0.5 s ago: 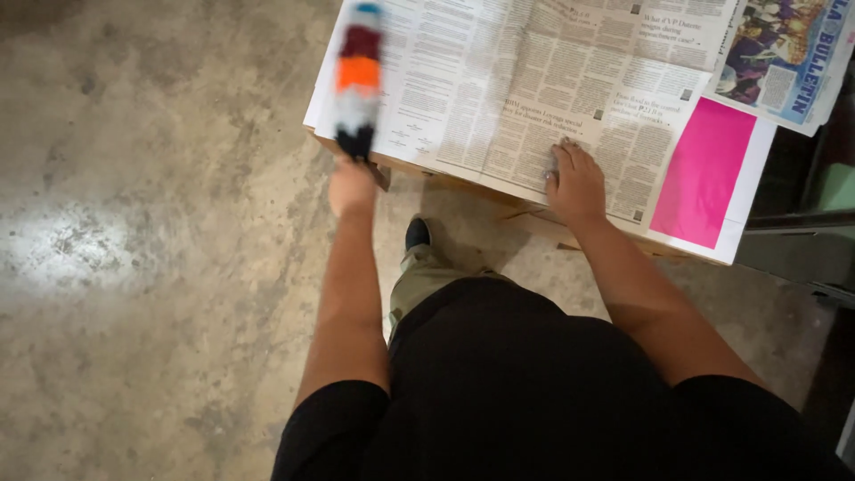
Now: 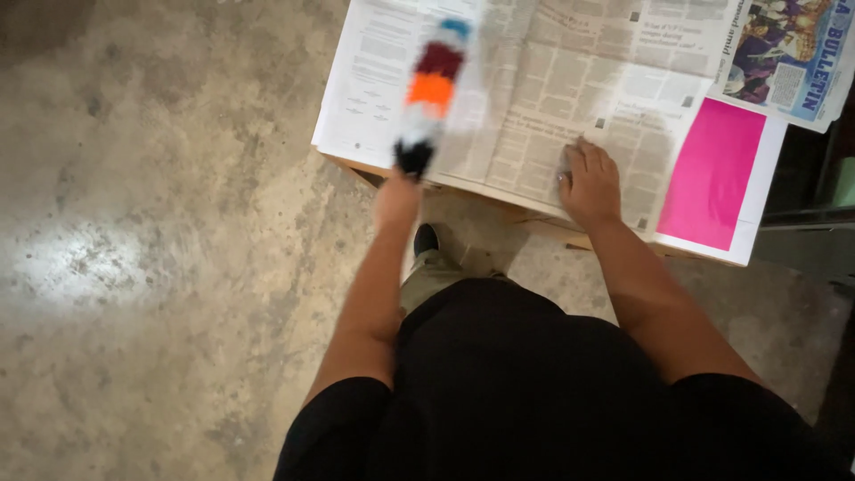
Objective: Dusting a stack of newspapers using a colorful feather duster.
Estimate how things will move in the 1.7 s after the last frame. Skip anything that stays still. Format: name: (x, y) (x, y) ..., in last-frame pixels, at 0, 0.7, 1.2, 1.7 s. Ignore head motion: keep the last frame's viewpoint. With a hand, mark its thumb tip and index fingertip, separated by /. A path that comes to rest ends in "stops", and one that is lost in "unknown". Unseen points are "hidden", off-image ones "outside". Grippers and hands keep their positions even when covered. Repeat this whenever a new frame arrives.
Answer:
colorful feather duster: (430, 96) outside outside outside
left hand: (417, 178)/(406, 180) (461, 60)/(445, 39) (370, 45)/(347, 24) (374, 54)/(361, 41)
right hand: (561, 177)/(569, 148) (552, 179)/(567, 142) (547, 184)/(562, 147) (551, 191)/(568, 155)

